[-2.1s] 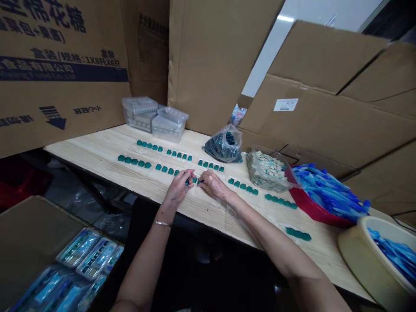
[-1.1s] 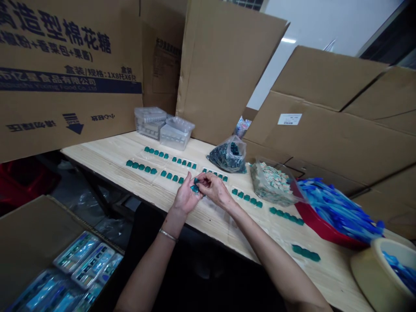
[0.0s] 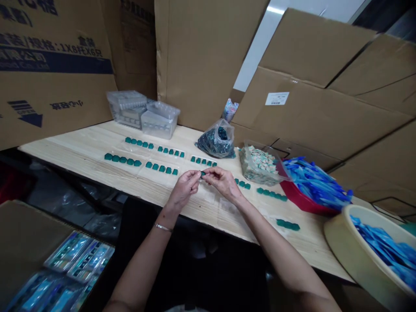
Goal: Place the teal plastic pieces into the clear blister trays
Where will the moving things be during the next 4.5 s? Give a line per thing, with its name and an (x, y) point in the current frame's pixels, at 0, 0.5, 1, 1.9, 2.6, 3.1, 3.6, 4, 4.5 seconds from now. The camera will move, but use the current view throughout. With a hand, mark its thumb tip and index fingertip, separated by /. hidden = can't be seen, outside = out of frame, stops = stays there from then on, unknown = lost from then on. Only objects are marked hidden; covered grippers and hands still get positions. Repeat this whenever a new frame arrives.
teal plastic piece: (203, 174) (200, 179) (200, 182) stops
left hand: (201, 173)/(201, 174) (194, 172)/(193, 170) (182, 164)/(188, 165) (197, 169)/(200, 166) (199, 171)/(199, 168) (199, 172)/(200, 169) (200, 173)/(202, 168) (200, 176)/(204, 172) (201, 175)/(204, 171)
right hand: (204, 177)/(203, 173) (201, 181)/(202, 179) (198, 180)/(197, 175) (201, 169)/(201, 166) (203, 170)/(201, 169) (203, 172)/(200, 170) (204, 172)/(201, 170) (204, 177)/(199, 174) (205, 171)/(202, 173)

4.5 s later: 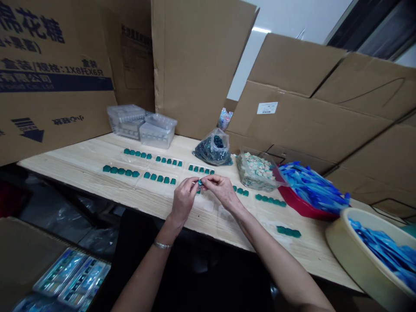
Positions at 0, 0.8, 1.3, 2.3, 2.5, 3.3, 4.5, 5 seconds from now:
teal plastic piece: (200, 182) (203, 193) hidden hidden hidden hidden hidden (204, 191)
teal plastic piece: hidden (182, 191) (187, 190) (203, 180) (202, 182) (210, 185) hidden (211, 193)
left hand: (199, 184)/(202, 180) (186, 175)/(189, 172) (181, 174)/(194, 172) (201, 182)/(204, 177) (201, 184)/(203, 178) (205, 186)/(204, 182) (187, 176)/(197, 176) (200, 183)/(202, 179)
right hand: (202, 180)/(200, 182) (203, 192)/(201, 196) (192, 194)/(187, 188) (204, 183)/(201, 178) (206, 184)/(201, 179) (213, 185)/(212, 183) (201, 198)/(198, 195) (218, 196)/(215, 199)

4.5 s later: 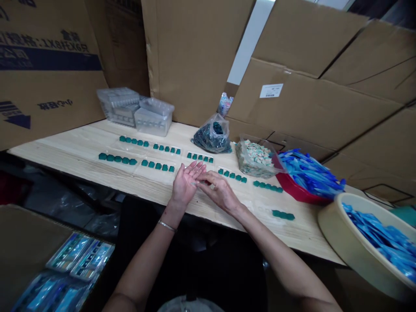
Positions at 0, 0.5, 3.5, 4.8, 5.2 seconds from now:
left hand: (185, 164)/(196, 163) (198, 170)/(201, 166) (223, 136)/(225, 133) (224, 128)/(222, 129) (229, 108)/(228, 113)
right hand: (199, 184)/(196, 182) (217, 183)/(214, 185) unknown

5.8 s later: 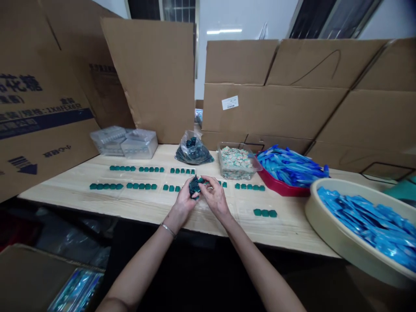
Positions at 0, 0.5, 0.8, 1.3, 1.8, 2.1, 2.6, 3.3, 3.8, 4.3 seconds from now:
handful of teal pieces: (186, 159) (182, 187) (180, 189) (177, 190) (178, 192) (178, 191) (167, 188) (175, 189) (186, 192) (196, 196)
teal plastic piece: hidden hidden hidden (180, 174) (182, 176) (186, 176) (210, 166) hidden hidden hidden
teal plastic piece: hidden hidden hidden hidden hidden hidden hidden (180, 179) (192, 181) (204, 183)
right hand: (200, 184)/(200, 177) (188, 177)/(189, 174) (181, 177)/(176, 174) (183, 173)/(177, 171) (185, 175)/(178, 173) (190, 174)/(187, 171) (210, 166)/(212, 161) (193, 177)/(196, 174) (319, 171)/(318, 167) unknown

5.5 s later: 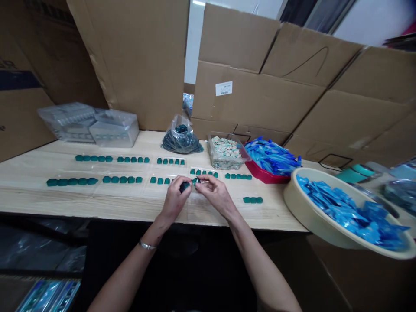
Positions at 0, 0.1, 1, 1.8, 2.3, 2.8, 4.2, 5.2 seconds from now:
handful of teal pieces: (185, 186) (186, 188) (174, 187) (183, 192) (184, 190) (182, 190) (184, 187) (177, 184)
teal plastic piece: (195, 182) (197, 185) (188, 200) stops
teal plastic piece: hidden hidden hidden hidden (195, 177) (195, 175) (195, 183) (197, 201)
left hand: (190, 185)/(193, 183) (194, 186)/(195, 185) (179, 175)/(182, 175) (183, 176)/(191, 180) (188, 177)/(193, 179) (189, 180)/(189, 180) (192, 187)/(194, 182) (187, 182)/(187, 181)
right hand: (197, 183)/(196, 178) (201, 181)/(199, 180) (193, 202)/(188, 203) (192, 185)/(188, 181) (197, 176)/(197, 174) (197, 172)/(198, 172) (199, 185)/(192, 176) (197, 201)/(193, 201)

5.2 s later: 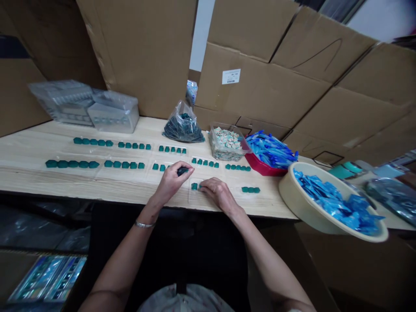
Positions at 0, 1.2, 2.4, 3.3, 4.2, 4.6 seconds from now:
handful of teal pieces: (182, 171) (188, 176) (185, 171) (193, 178) (185, 172) (198, 181)
teal plastic piece: hidden hidden (197, 175) (210, 174) (222, 173) (209, 178)
left hand: (192, 169)/(192, 169) (191, 166)/(197, 168) (194, 167)/(193, 171) (202, 175)/(204, 174) (195, 170)/(195, 170) (208, 177)/(207, 178)
right hand: (201, 188)/(197, 188) (199, 181)/(196, 175) (202, 179)/(202, 172) (215, 178)/(215, 173) (228, 177)/(229, 171) (213, 181)/(214, 177)

